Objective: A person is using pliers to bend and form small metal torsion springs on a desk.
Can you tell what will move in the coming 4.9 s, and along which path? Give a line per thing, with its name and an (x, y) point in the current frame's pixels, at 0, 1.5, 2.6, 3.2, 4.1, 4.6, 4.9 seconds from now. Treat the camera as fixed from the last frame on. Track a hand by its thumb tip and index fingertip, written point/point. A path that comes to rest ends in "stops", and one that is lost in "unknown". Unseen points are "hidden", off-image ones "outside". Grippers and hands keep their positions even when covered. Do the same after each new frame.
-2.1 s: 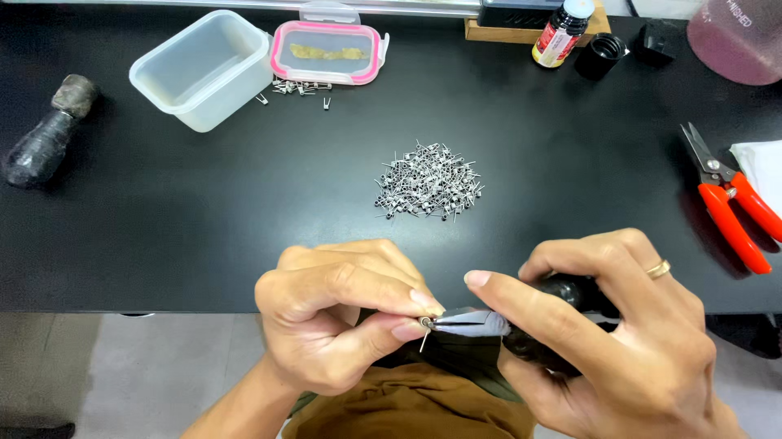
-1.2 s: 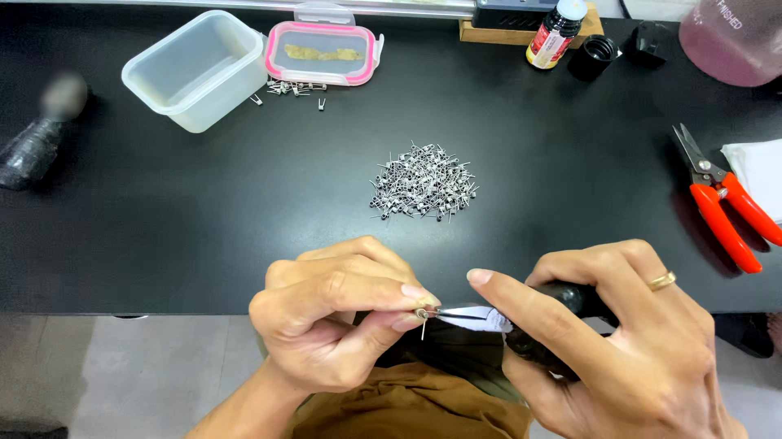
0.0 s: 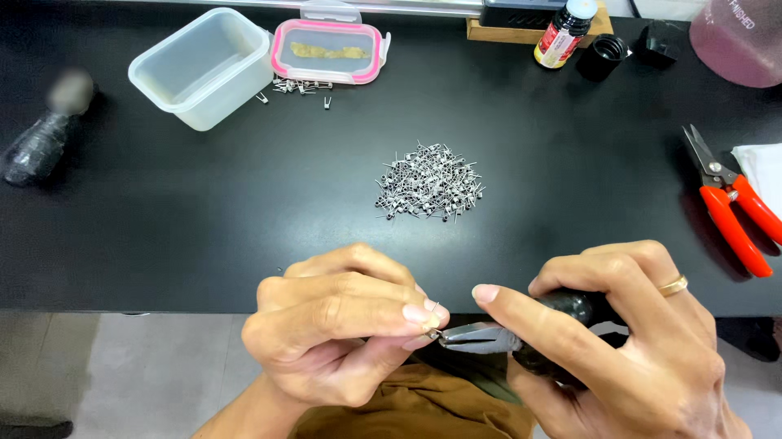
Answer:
black-handled needle-nose pliers: (547, 334) (548, 337) (546, 345) (532, 265) (476, 336) (456, 334) (455, 336)
small yellow and black screwdriver: hidden hidden hidden (426, 300) (413, 242) stops
small metal torsion spring: (435, 334) (437, 344) (427, 352) (470, 285) (448, 240) stops
left hand: (426, 304)/(421, 313) (438, 335)/(430, 330) (434, 344)/(422, 340) (447, 326)/(475, 289) (432, 264)/(450, 241) stops
right hand: (535, 310)/(488, 297) (532, 308)/(489, 297) (535, 315)/(483, 304) (474, 271)/(500, 256) (470, 330)/(436, 301) (449, 319)/(411, 304) (449, 320)/(411, 305)

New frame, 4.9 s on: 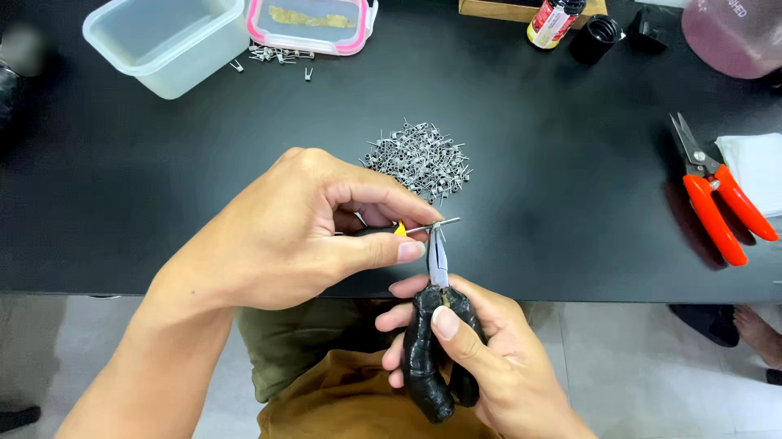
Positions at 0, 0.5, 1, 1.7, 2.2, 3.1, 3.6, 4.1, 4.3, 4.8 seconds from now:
black-handled needle-nose pliers: (440, 323) (439, 324) (447, 332) (462, 357) (509, 278) (628, 237) stops
red-handled snips: (711, 187) (711, 187) (711, 187) (711, 187) (711, 187) (711, 187) (720, 181) (712, 204) (701, 235) (449, 251)
small yellow and black screwdriver: (400, 229) (397, 234) (389, 241) (387, 247) (419, 264) (357, 213) (358, 216) (367, 202) (391, 195) (415, 199)
small metal torsion spring: (437, 227) (434, 229) (425, 238) (422, 243) (458, 260) (388, 206) (390, 205) (391, 185) (410, 164) (426, 161)
left hand: (422, 248)/(436, 229) (416, 250)/(426, 238) (411, 263)/(425, 244) (407, 272)/(422, 249) (439, 289)/(460, 266) (370, 238)/(388, 215) (374, 234)/(390, 212) (382, 216)/(394, 188) (409, 207)/(407, 167) (436, 208)/(419, 163)
right hand: (435, 309)/(396, 292) (435, 313)/(399, 305) (440, 318)/(404, 308) (453, 359)/(411, 334) (499, 274)/(483, 242) (658, 200)/(688, 168) (692, 185)/(729, 173) unknown

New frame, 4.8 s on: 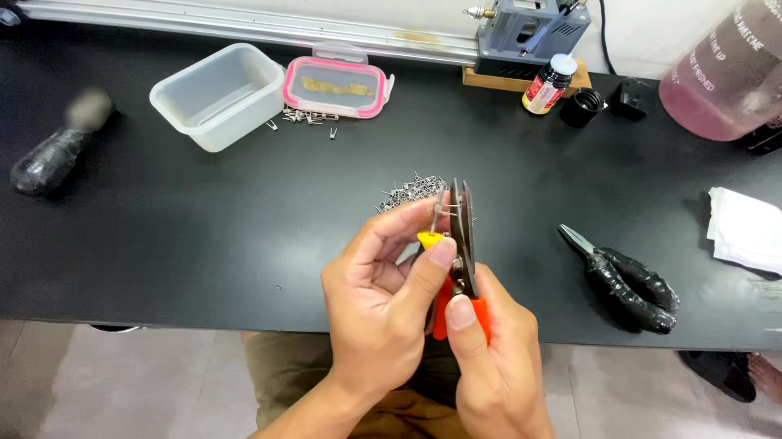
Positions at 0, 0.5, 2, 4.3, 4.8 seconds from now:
small yellow and black screwdriver: (429, 239) (426, 239) (422, 241) (305, 242) (307, 225)
small metal torsion spring: (439, 209) (434, 209) (429, 211) (343, 245) (342, 248)
left hand: (447, 247)/(432, 210) (444, 249)/(428, 212) (441, 251)/(423, 214) (307, 258)/(344, 242) (338, 274)/(333, 219)

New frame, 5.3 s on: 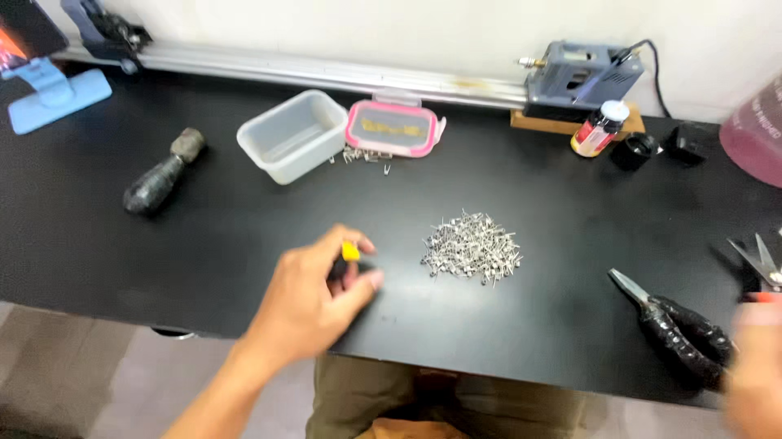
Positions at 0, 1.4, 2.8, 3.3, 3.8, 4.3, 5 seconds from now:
black-handled needle-nose pliers: (676, 329) (676, 329) (645, 312) (549, 319) (538, 318) (544, 329) (559, 331)
small yellow and black screwdriver: (349, 252) (436, 272) (459, 310) (460, 278) (462, 278) (453, 280) (461, 294)
small metal torsion spring: hidden hidden (486, 302) (488, 256) (486, 256) (479, 262) (489, 281)
left hand: (374, 279)/(369, 258) (450, 284)/(457, 278) (469, 323)/(491, 304) (473, 291)/(495, 249) (473, 295)/(493, 246) (463, 292)/(485, 255) (472, 307)/(495, 283)
right hand: (701, 309)/(703, 303) (504, 277)/(509, 280) (648, 343)/(646, 276) (534, 317)/(537, 273) (528, 315)/(529, 272) (530, 326)/(532, 287) (545, 331)/(536, 295)

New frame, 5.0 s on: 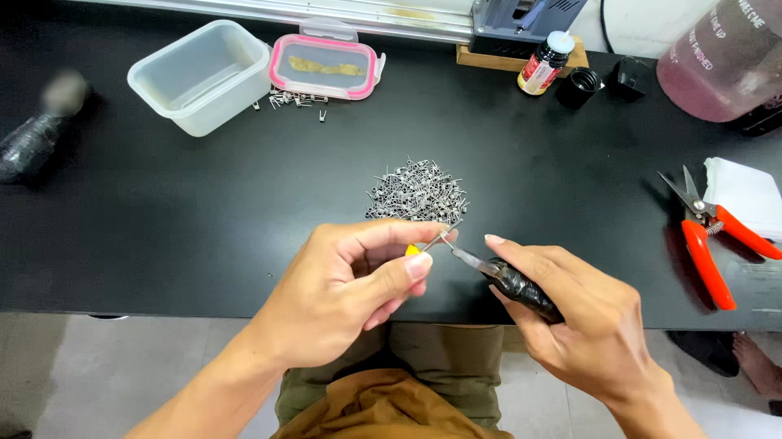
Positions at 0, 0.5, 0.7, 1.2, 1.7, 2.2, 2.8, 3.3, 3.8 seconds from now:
black-handled needle-nose pliers: (513, 282) (516, 290) (518, 288) (523, 287) (520, 285) (518, 291) (512, 320) (566, 333) (534, 349)
small yellow and black screwdriver: (413, 250) (412, 254) (416, 250) (417, 254) (367, 309) (366, 256) (370, 273) hidden hidden
small metal torsion spring: (444, 234) (443, 237) (442, 232) (443, 236) (433, 248) (428, 251) (425, 249) (416, 297) (427, 346)
left hand: (424, 263)/(450, 237) (426, 264)/(448, 240) (428, 264)/(442, 227) (434, 272)/(445, 226) (424, 255)/(430, 265) (418, 254)/(425, 265) (411, 252)/(421, 256) (415, 307)/(414, 294) (429, 338)/(425, 331)
right hand: (500, 282)/(492, 247) (503, 290)/(491, 251) (504, 300)/(493, 253) (507, 296)/(495, 250) (518, 294)/(494, 247) (517, 300)/(493, 254) (501, 337)/(489, 279) (532, 310)/(528, 279) (533, 332)/(482, 308)

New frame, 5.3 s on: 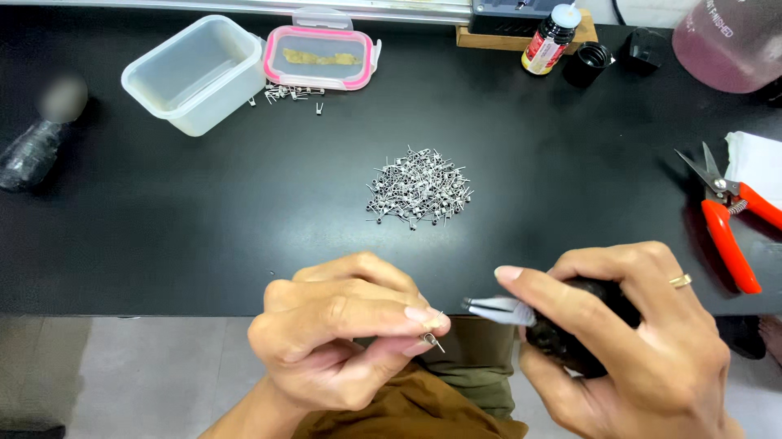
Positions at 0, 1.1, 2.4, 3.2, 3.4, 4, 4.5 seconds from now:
black-handled needle-nose pliers: (565, 323) (546, 351) (544, 336) (546, 344) (546, 338) (529, 277) (525, 292)
small yellow and black screwdriver: hidden hidden hidden hidden hidden (424, 308) (416, 292)
small metal torsion spring: (429, 338) (422, 351) (438, 334) (434, 345) (429, 341) (464, 294) (457, 288)
left hand: (429, 318)/(425, 318) (419, 333)/(410, 339) (437, 329)/(429, 324) (432, 338)/(424, 333) (430, 336)/(420, 332) (439, 328)/(467, 302) (431, 308)/(459, 294)
right hand: (539, 300)/(508, 273) (526, 322)/(486, 308) (529, 300)/(487, 295) (544, 310)/(490, 305) (535, 310)/(492, 298) (469, 287)/(492, 266) (484, 303)/(496, 270)

